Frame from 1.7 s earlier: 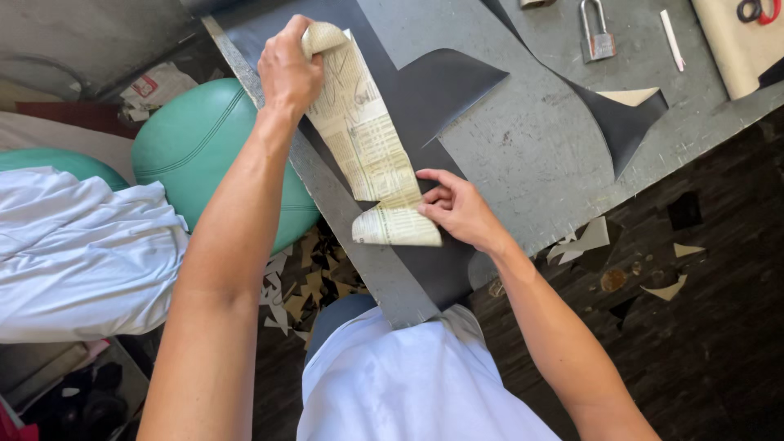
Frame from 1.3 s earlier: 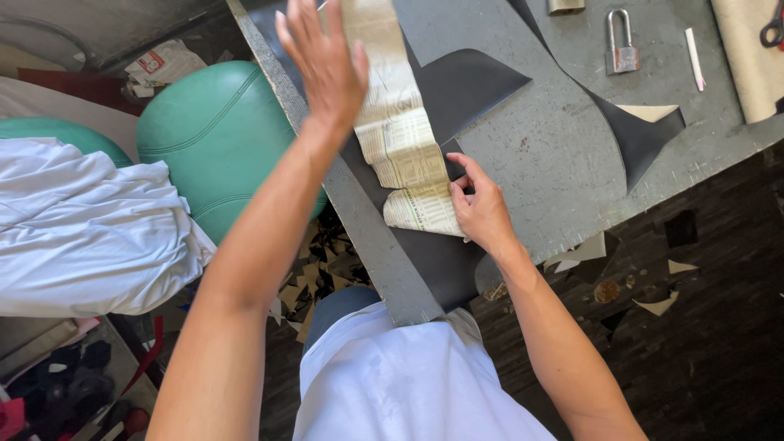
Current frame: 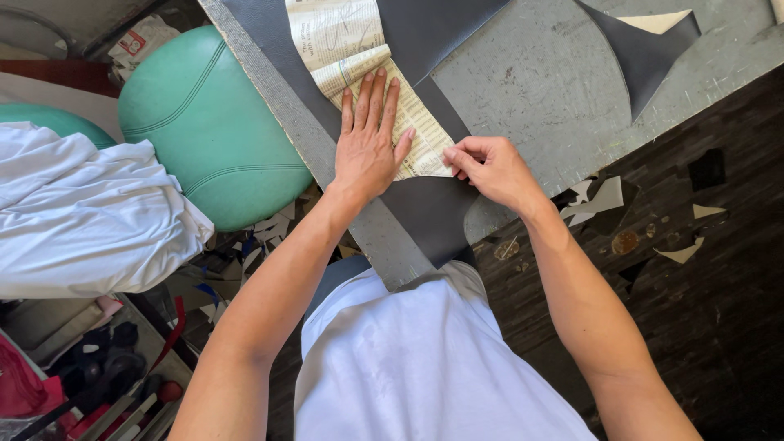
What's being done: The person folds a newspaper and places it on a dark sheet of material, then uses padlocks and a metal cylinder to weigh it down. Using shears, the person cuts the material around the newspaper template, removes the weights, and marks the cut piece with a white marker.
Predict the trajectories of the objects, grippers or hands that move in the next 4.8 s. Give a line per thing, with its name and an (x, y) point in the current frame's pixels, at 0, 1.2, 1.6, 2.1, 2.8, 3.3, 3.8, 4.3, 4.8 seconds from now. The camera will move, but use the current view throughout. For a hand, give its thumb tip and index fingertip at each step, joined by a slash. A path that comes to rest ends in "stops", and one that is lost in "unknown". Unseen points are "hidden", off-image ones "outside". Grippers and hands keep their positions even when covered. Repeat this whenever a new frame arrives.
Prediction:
newspaper template: (365, 80) (389, 71) (389, 101) (385, 99) (359, 72) (352, 72) (364, 90) (369, 100) (373, 101)
left hand: (419, 126)/(396, 69) (379, 79)/(410, 84) (381, 74)/(350, 46) (364, 39)/(344, 8) outside outside (404, 180)/(413, 158) (416, 195)/(403, 146) (420, 206)/(411, 156)
right hand: (447, 152)/(444, 162) (447, 190)/(435, 178) (432, 221)/(424, 212) (425, 213)/(437, 207) (424, 217)/(412, 164) (416, 234)/(403, 164) (424, 233)/(409, 167) (426, 231)/(432, 167) (424, 242)/(434, 180)

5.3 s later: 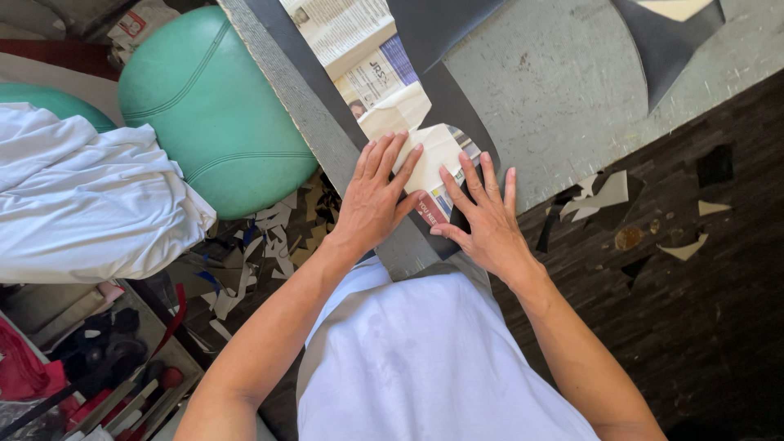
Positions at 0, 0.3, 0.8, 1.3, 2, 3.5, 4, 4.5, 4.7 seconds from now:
newspaper template: (377, 86) (377, 83) (376, 84) (383, 99) (372, 81) (396, 101) (371, 44) (364, 39) (370, 55)
dark sheet of material: (423, 37) (423, 37) (423, 37) (423, 37) (423, 37) (423, 31) (420, 20) (417, 9) (417, 9)
left hand: (424, 194)/(419, 145) (429, 202)/(418, 144) (431, 219)/(418, 143) (432, 227)/(419, 142) (431, 228)/(416, 145) (451, 245)/(434, 161) (425, 198)/(410, 101) (418, 185)/(399, 84) (417, 185)/(398, 87)
right hand: (432, 234)/(441, 172) (434, 233)/(442, 170) (433, 234)/(444, 170) (438, 234)/(466, 165) (404, 65)/(413, 6) outside unknown

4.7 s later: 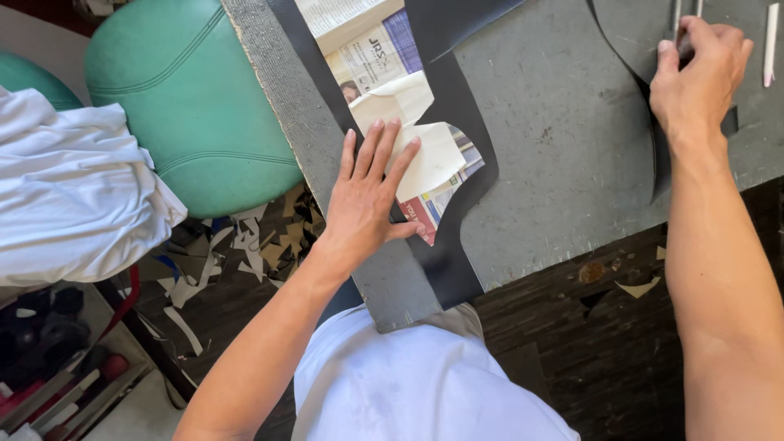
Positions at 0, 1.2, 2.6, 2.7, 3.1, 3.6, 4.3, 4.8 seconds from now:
newspaper template: (390, 98) (399, 117) (397, 106) (388, 89) (391, 97) (391, 98) (390, 100) (388, 92)
silver padlock: (684, 37) (434, 175) stops
dark sheet of material: (437, 31) (437, 31) (448, 86) (445, 78) (437, 23) stops
left hand: (417, 237)/(415, 140) (415, 233)/(398, 126) (414, 232)/(401, 124) (413, 231)/(401, 123) (414, 232)/(400, 123) (417, 232)/(394, 124) (423, 198)/(395, 122) (418, 197)/(390, 123)
right hand: (662, 41)/(684, 13) (459, 283)/(497, 246) (478, 161)/(490, 166) (470, 160)/(489, 171) (467, 187)/(472, 194) (440, 203)/(441, 202) (431, 216)/(434, 224) (430, 219)/(433, 227)

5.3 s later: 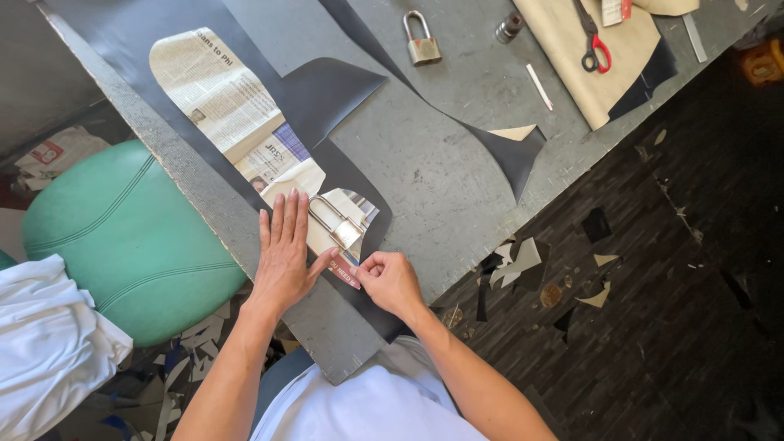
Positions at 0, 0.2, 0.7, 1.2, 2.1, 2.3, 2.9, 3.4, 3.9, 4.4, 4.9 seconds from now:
newspaper template: (267, 157) (266, 155) (292, 167) (297, 170) (295, 167) (292, 164) (281, 162) (281, 163) (286, 161) (285, 153) (269, 138)
larger brass padlock: (421, 43) (421, 43) (421, 43) (421, 43) (421, 43) (421, 43) (421, 43) (414, 34) (413, 38) (393, 76) (291, 164)
left hand: (336, 253)/(299, 196) (338, 252)/(301, 196) (250, 214)/(278, 170) (297, 209)/(287, 177) (308, 220)/(285, 176) (307, 221)/(284, 174) (305, 228)/(288, 170) (301, 231)/(286, 170) (305, 226)/(286, 165) stops
right hand: (353, 270)/(361, 277) (355, 270)/(363, 277) (356, 266)/(365, 273) (354, 267)/(364, 275) (355, 268)/(364, 275) (357, 268)/(366, 276) (402, 193)/(403, 193) (389, 51)/outside (375, 84)/(378, 57) (375, 72)/(376, 67) (293, 185)/(290, 144)

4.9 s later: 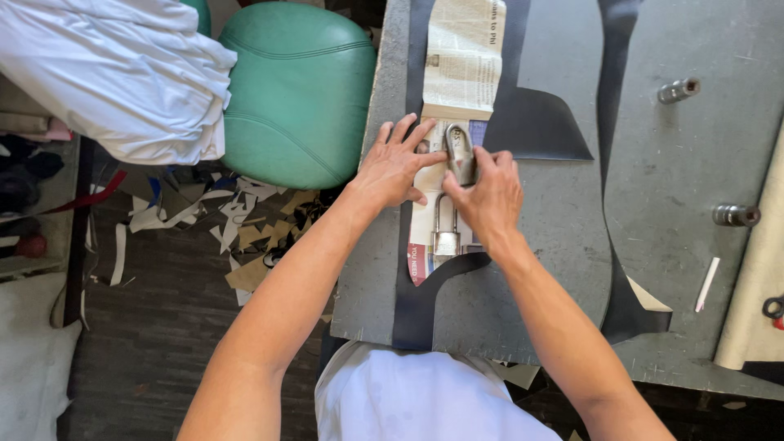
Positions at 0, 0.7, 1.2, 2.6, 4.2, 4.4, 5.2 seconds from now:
newspaper template: (456, 116) (454, 126) (454, 129) (452, 130) (452, 130) (452, 130) (435, 176)
dark metal cylinder socket: (735, 216) (735, 216) (735, 216) (732, 214) (465, 52) (465, 52) hidden
red and black handled shears: (775, 309) (775, 309) (775, 309) hidden outside outside (691, 316)
left hand: (422, 208)/(452, 153) (444, 187)/(439, 110) (501, 58)/(506, 20) (282, 132)/(287, 102) unknown
right hand: (446, 172)/(474, 141) (522, 129)/(555, 110) (683, 90)/(756, 53) (735, 205)/(764, 203) (778, 296)/outside (772, 301)/outside (665, 346)/(664, 321)

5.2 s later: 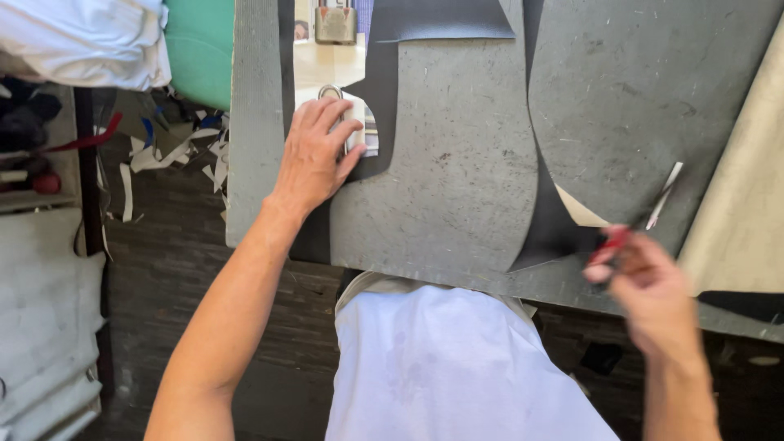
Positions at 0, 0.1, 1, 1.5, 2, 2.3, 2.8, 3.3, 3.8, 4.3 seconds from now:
red and black handled shears: (631, 233) (526, 250) (408, 249) (407, 250) (407, 239) (408, 239) (409, 223) (410, 208) (405, 187) (395, 170)
left hand: (360, 149)/(358, 126) (363, 150)/(356, 125) (372, 154)/(362, 121) (371, 153)/(361, 121) (373, 155)/(361, 122) (373, 157)/(362, 122) (373, 159)/(362, 113) stops
right hand: (604, 269)/(610, 242) (529, 288)/(522, 264) (367, 285)/(388, 269) (366, 283)/(388, 271) (366, 276)/(388, 265) (369, 274)/(390, 263) (372, 259)/(394, 250) (376, 244)/(397, 236) (371, 225)/(391, 217) (361, 205)/(381, 201)

